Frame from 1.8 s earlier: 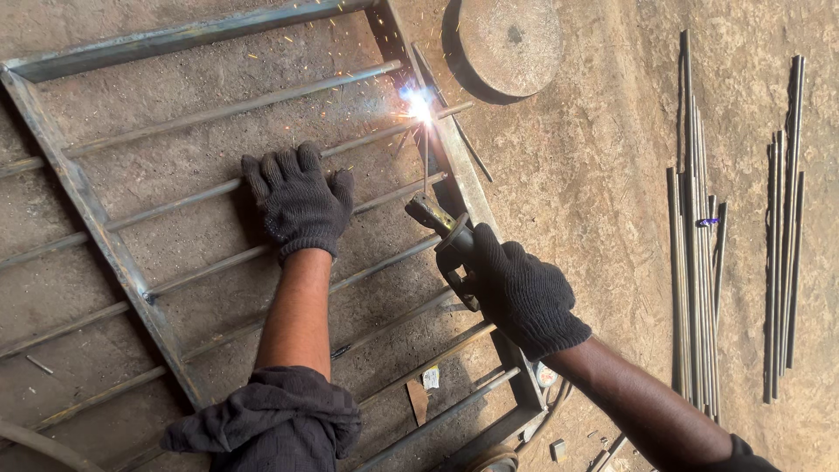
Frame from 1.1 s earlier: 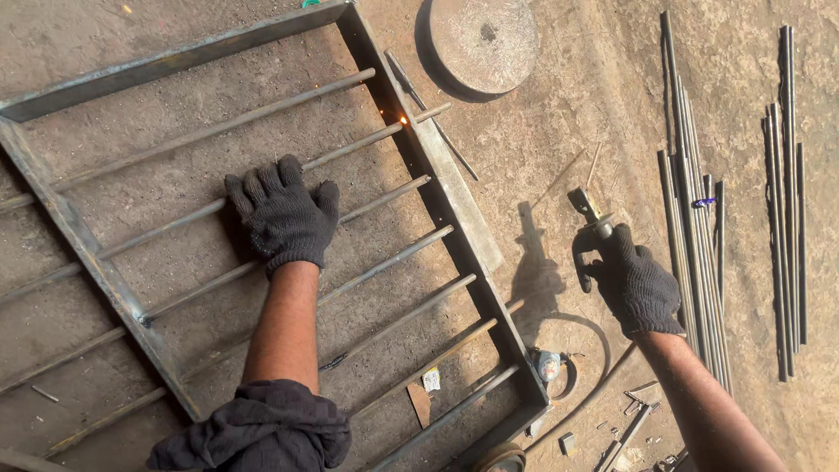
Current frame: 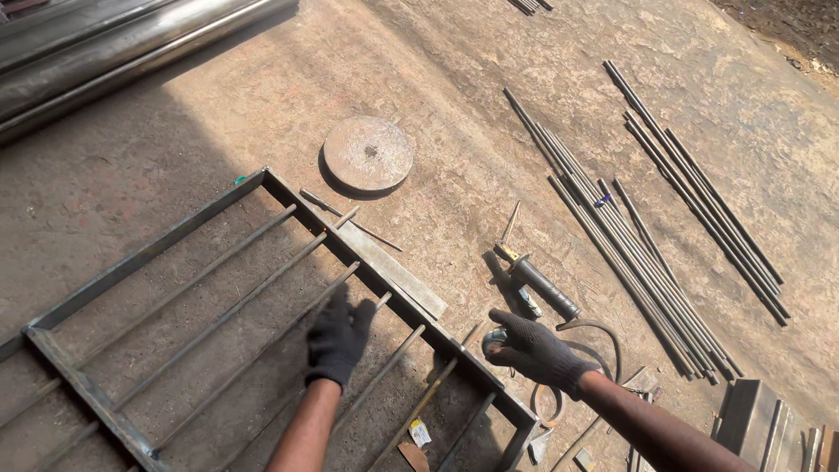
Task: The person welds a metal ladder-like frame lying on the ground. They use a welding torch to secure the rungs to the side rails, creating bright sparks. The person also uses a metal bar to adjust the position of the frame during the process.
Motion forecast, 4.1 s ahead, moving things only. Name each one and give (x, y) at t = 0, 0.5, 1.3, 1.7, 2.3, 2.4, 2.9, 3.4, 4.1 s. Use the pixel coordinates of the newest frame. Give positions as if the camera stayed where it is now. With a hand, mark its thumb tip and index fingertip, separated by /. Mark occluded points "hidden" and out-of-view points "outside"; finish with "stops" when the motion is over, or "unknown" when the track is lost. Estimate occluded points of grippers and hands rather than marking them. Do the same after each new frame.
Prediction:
tape measure: (497, 344) (458, 341) (504, 377) (549, 392) (439, 376) (437, 371) (444, 367) (446, 368) (439, 384)
left hand: (375, 294)/(343, 275) (451, 294)/(465, 298) (327, 239)/(327, 259) (236, 255)/(197, 251) (238, 263)/(207, 281) (239, 263)/(207, 277) (248, 258)/(213, 274) stops
right hand: (485, 354)/(485, 310) (447, 342)/(440, 294) (510, 391)/(512, 384) (554, 408)/(544, 393) (438, 394)/(442, 384) (436, 390)/(440, 384) (443, 390)/(461, 388) (445, 392)/(459, 387) (438, 403)/(446, 397)

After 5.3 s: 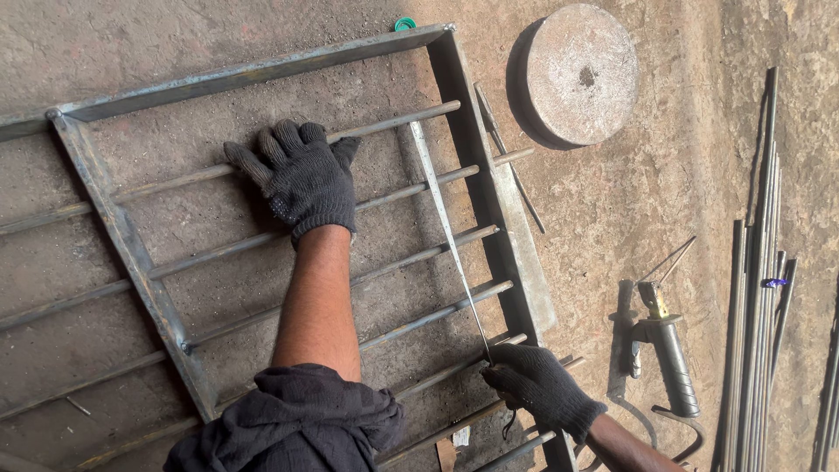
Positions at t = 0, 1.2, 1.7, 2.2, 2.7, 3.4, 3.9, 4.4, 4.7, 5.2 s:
tape measure: (494, 367) (468, 313) (473, 306) (460, 314) (438, 305) (583, 312) (470, 260) (501, 319) (472, 305) (486, 309)
round steel rod: (256, 163) (251, 163) (256, 164) (248, 164) (253, 165) (253, 162) (269, 159) (286, 151) (312, 143) (311, 153)
left hand: (355, 132)/(297, 123) (359, 128)/(296, 116) (379, 118)/(309, 33) (374, 130)/(287, 12) (386, 129)/(327, 31) (364, 154)/(303, 72) (375, 143)/(319, 58) (378, 152)/(346, 140) (380, 164)/(349, 159) (376, 173)/(334, 173)
right hand: (489, 374)/(485, 365) (457, 317)/(460, 319) (460, 312)/(464, 317) (448, 315)/(444, 312) (427, 301)/(424, 283) (571, 314)/(567, 297) (457, 258)/(456, 247) (487, 318)/(488, 315) (460, 304)/(464, 299) (476, 308)/(480, 288)

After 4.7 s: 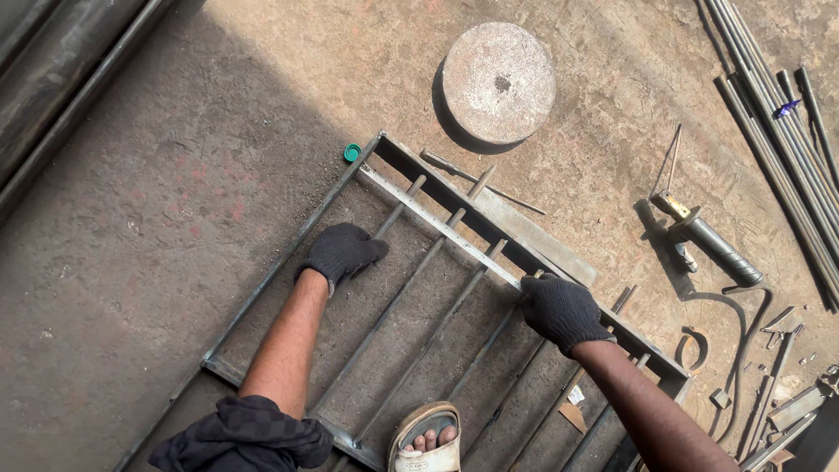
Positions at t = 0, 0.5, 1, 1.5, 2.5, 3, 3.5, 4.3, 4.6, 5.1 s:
tape measure: (530, 292) (542, 289) (532, 300) (535, 298) (534, 297) (534, 297) (600, 312) (578, 323) stops
left hand: (398, 244)/(375, 248) (400, 252)/(372, 266) (400, 246)/(379, 270) (400, 246)/(383, 265) (398, 248)/(388, 259) (397, 247)/(386, 259) (392, 249)/(380, 262) stops
right hand: (520, 298)/(521, 291) (534, 293)/(528, 275) (525, 306)/(521, 292) (525, 301)/(521, 293) (527, 299)/(521, 289) (526, 300)/(524, 293) (590, 316)/(583, 302) (576, 329)/(570, 315) stops

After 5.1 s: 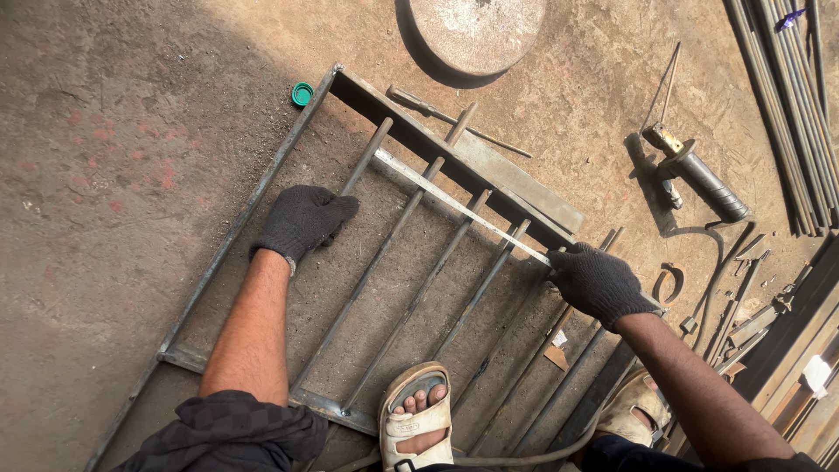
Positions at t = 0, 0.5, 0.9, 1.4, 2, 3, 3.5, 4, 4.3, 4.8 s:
tape measure: (557, 266) (562, 265) (559, 268) (559, 270) (559, 269) (575, 267) (564, 263) (552, 275) (567, 267) (565, 267)
round steel rod: (319, 233) (322, 230) (321, 230) (322, 229) (321, 228) (307, 259) (330, 220) (329, 208) stops
left hand: (357, 205)/(344, 223) (360, 203)/(344, 225) (361, 205)/(343, 221) (361, 205)/(344, 221) (362, 205)/(345, 222) (235, 209)/(244, 214) (381, 191)/(350, 179) (380, 177)/(365, 194) (381, 176)/(360, 198) (384, 174)/(362, 190)
right hand: (556, 275)/(549, 259) (561, 273)/(552, 256) (558, 278)/(549, 259) (559, 276)/(548, 259) (561, 277)/(551, 260) (574, 279)/(567, 264) (557, 275)/(556, 261) (547, 283)/(538, 263) (559, 276)/(553, 255) (559, 277)/(554, 258)

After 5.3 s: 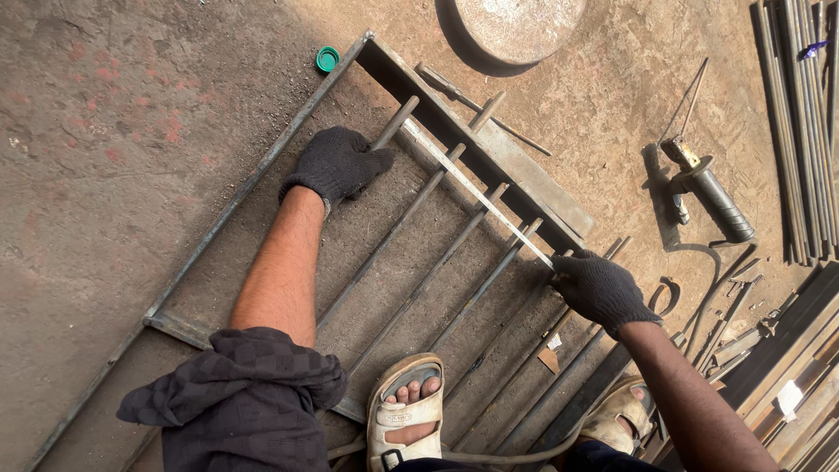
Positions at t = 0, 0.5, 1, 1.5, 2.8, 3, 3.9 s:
tape measure: (560, 273) (557, 273) (559, 272) (563, 265) (535, 237) (535, 237) (545, 326)
left hand: (392, 158)/(371, 174) (391, 158)/(365, 174) (393, 159)/(365, 177) (395, 157)/(371, 167) (402, 161)/(380, 171) (405, 159)/(382, 160) (400, 155)/(377, 173)
right hand: (552, 280)/(547, 263) (555, 282)/(548, 263) (557, 279)/(549, 262) (552, 272)/(554, 263) (522, 241)/(518, 230) (520, 240)/(517, 228) (631, 191)/(662, 175)

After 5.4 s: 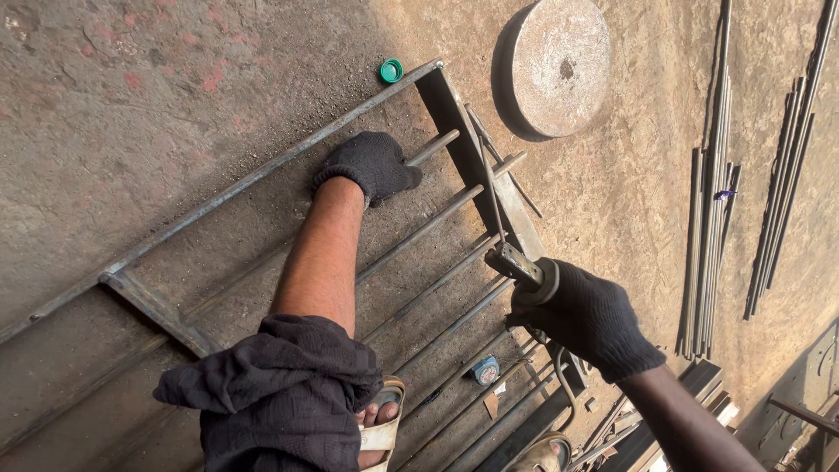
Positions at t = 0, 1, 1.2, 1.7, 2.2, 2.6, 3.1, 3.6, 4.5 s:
welding electrode holder: (540, 279) (518, 257) (526, 269) (534, 270) (519, 263) (517, 261) (518, 267) (518, 268) (511, 261)
right hand: (520, 315)/(527, 291) (494, 295)/(508, 277) (502, 298)/(511, 269) (517, 301)/(522, 274) (506, 294)/(509, 267) (491, 294)/(509, 276) (496, 296)/(506, 276) (502, 299)/(505, 274) (486, 296)/(501, 271)

